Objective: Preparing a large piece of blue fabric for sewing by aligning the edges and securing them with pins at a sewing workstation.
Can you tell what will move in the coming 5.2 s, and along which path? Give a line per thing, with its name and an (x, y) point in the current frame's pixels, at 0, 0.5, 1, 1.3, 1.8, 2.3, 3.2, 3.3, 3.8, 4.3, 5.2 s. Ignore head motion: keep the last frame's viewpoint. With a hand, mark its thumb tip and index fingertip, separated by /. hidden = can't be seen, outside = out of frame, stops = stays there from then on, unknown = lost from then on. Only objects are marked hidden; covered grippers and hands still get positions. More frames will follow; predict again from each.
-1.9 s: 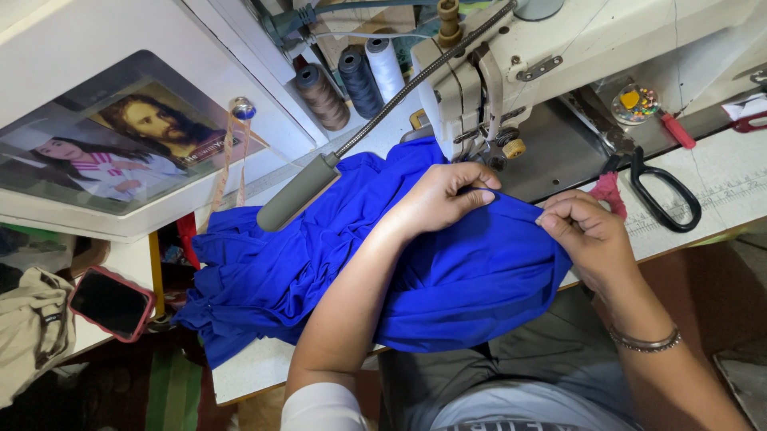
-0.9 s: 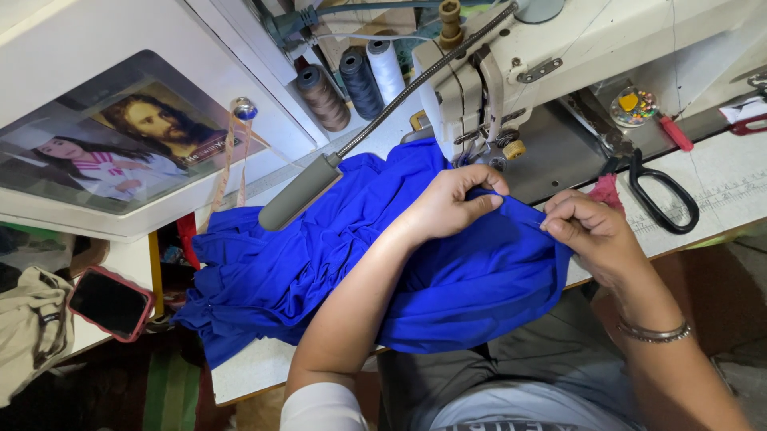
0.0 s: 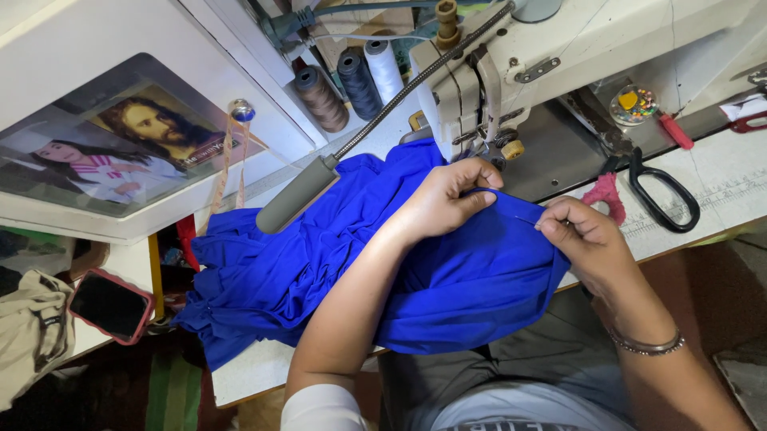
yellow-headed straight pin: (527, 221) (527, 221) (526, 221) (527, 224) (528, 229) (528, 231) hidden hidden hidden (528, 232) (517, 367)
left hand: (494, 197)/(499, 187) (494, 198)/(500, 187) (500, 204)/(506, 193) (507, 207)/(507, 213) (504, 220)/(509, 201) (512, 227)/(517, 201) (506, 223)/(520, 202) (507, 223)/(520, 201) (510, 228)/(525, 204) (517, 235)/(529, 208) (510, 236)/(524, 208)
right hand: (544, 223)/(541, 228) (543, 224)/(544, 234) (536, 223)/(540, 231) (534, 224)/(538, 229) (536, 227)/(535, 235) (536, 231)/(535, 237) (532, 225)/(535, 234) (531, 223)/(534, 233) (534, 225)/(533, 234) (533, 228)/(533, 235) (536, 259)/(535, 255)

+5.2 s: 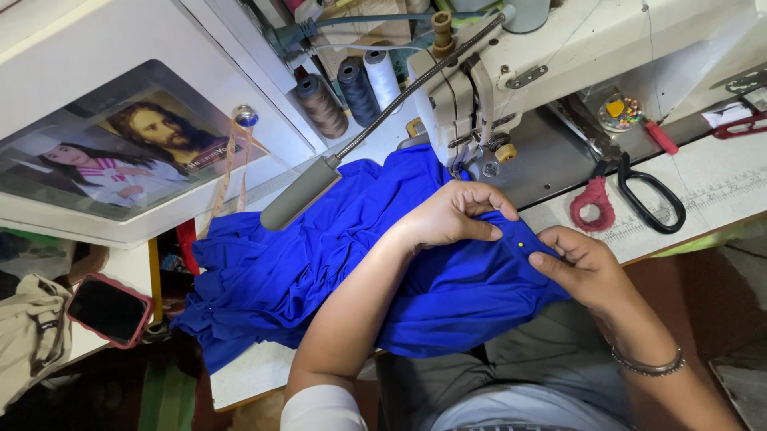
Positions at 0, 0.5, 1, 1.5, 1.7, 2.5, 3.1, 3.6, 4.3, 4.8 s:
large blue fabric: (378, 257) (367, 261) (379, 272) (373, 278) (367, 279) (361, 270) (365, 271) (367, 276) (368, 264) (366, 264)
left hand: (504, 238)/(517, 211) (520, 266)/(541, 248) outside/(508, 412) (426, 400)/(407, 371) (421, 412)/(394, 388) (499, 370)/(476, 339) (501, 347)/(499, 298) (455, 237)/(446, 203) (473, 221)/(459, 186) (468, 228)/(463, 195)
right hand: (529, 260)/(529, 256) (533, 328)/(517, 324) (543, 386)/(536, 383) (523, 386)/(523, 386) (513, 393)/(512, 392) (531, 368)/(528, 356) (533, 361)/(512, 347) (526, 361)/(510, 352) (527, 367)/(501, 352) (522, 366)/(500, 354)

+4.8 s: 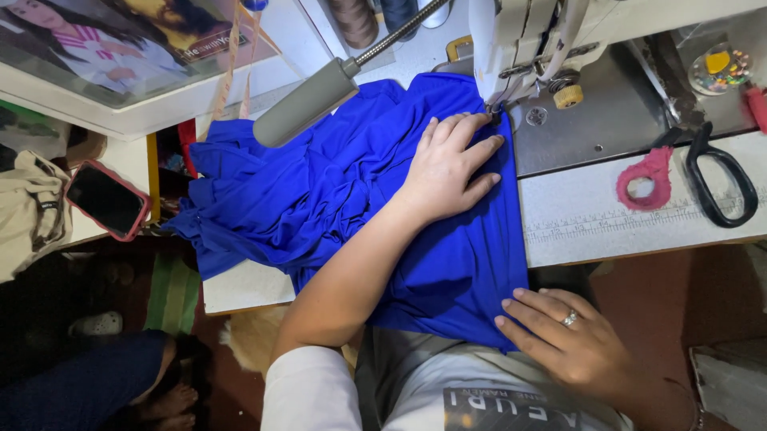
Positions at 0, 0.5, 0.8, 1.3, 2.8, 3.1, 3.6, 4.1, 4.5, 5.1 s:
large blue fabric: (374, 201) (377, 201) (378, 201) (383, 200) (386, 199) (383, 199) (383, 200) (366, 191) (366, 191) (359, 191)
red-handled pointed sewing tool: (757, 105) (757, 105) (757, 105) (757, 105) (757, 105) (757, 105) (757, 105) (757, 105) (757, 105) outside
left hand: (495, 181)/(498, 141) (485, 200)/(508, 158) (506, 192)/(509, 159) (486, 199)/(506, 178) (514, 218)/(520, 169) (510, 218)/(521, 163) (522, 233)/(521, 167) (517, 236)/(516, 161) stops
right hand: (520, 337)/(500, 320) (536, 337)/(504, 323) (531, 337)/(507, 325) (542, 340)/(518, 325) (527, 340)/(508, 318) (529, 333)/(507, 314) (524, 340)/(499, 320) (530, 318)/(513, 286) (712, 153)/(720, 137) outside

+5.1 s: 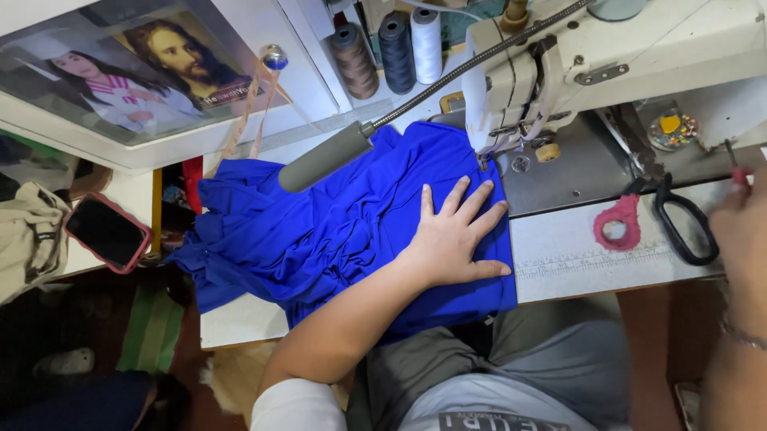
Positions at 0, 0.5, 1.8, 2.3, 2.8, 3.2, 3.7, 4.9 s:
red-handled pointed sewing tool: (738, 174) (531, 192) (513, 182) stops
right hand: (739, 183)/(746, 178) (535, 201)/(531, 193) (516, 187)/(520, 183) (513, 189)/(519, 184) (517, 190)/(517, 184) (516, 188)/(516, 183) (513, 187)/(517, 181) (510, 185)/(516, 189)

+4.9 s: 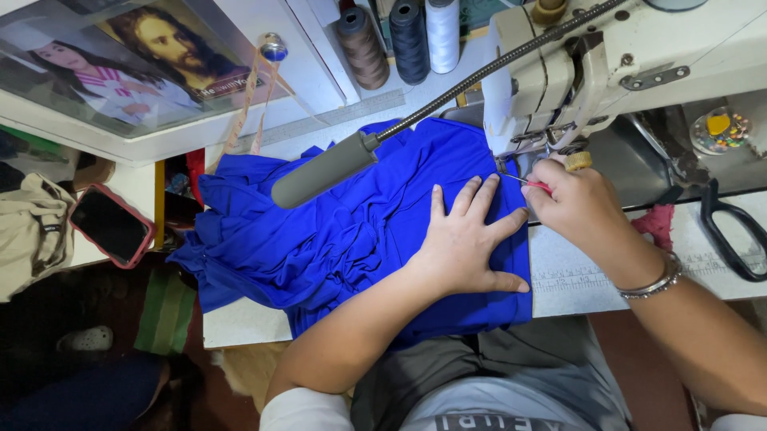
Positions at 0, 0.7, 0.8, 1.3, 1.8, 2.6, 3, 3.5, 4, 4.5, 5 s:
large blue fabric: (372, 232) (374, 231) (375, 231) (375, 230) (375, 229) (373, 226) (373, 226) (375, 225) (376, 228) (374, 237) (375, 250)
red-handled pointed sewing tool: (536, 184) (529, 184) (529, 184) (528, 182) (527, 182) (539, 182) (629, 146) (684, 150) (745, 153) stops
right hand: (531, 184)/(537, 188) (528, 184)/(542, 195) (528, 185)/(540, 196) (527, 184)/(542, 195) (528, 184)/(538, 193) (534, 182)/(546, 183) (623, 149)/(626, 142) (707, 169)/(723, 138) (524, 322)/(513, 314) (510, 340)/(502, 319) (542, 362)/(518, 340)

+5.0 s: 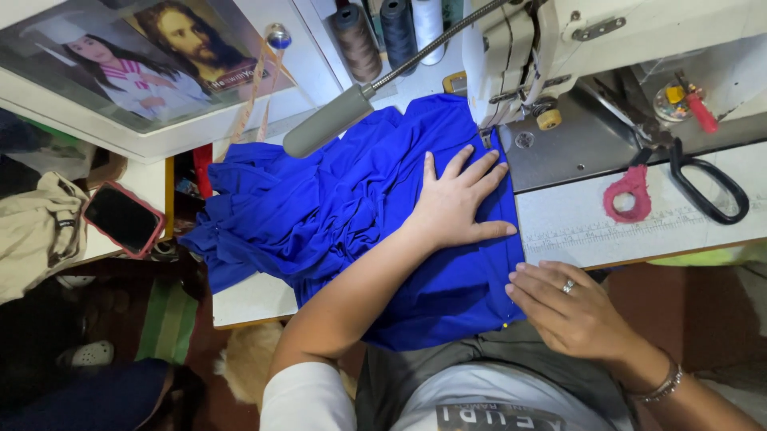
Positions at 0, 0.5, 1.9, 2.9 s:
left hand: (513, 232)/(506, 166) (514, 230)/(505, 173) (512, 247)/(505, 166) (487, 149)/(481, 130)
right hand: (531, 306)/(509, 289) (526, 306)/(507, 286) (535, 250)/(523, 230) (499, 254)/(503, 199)

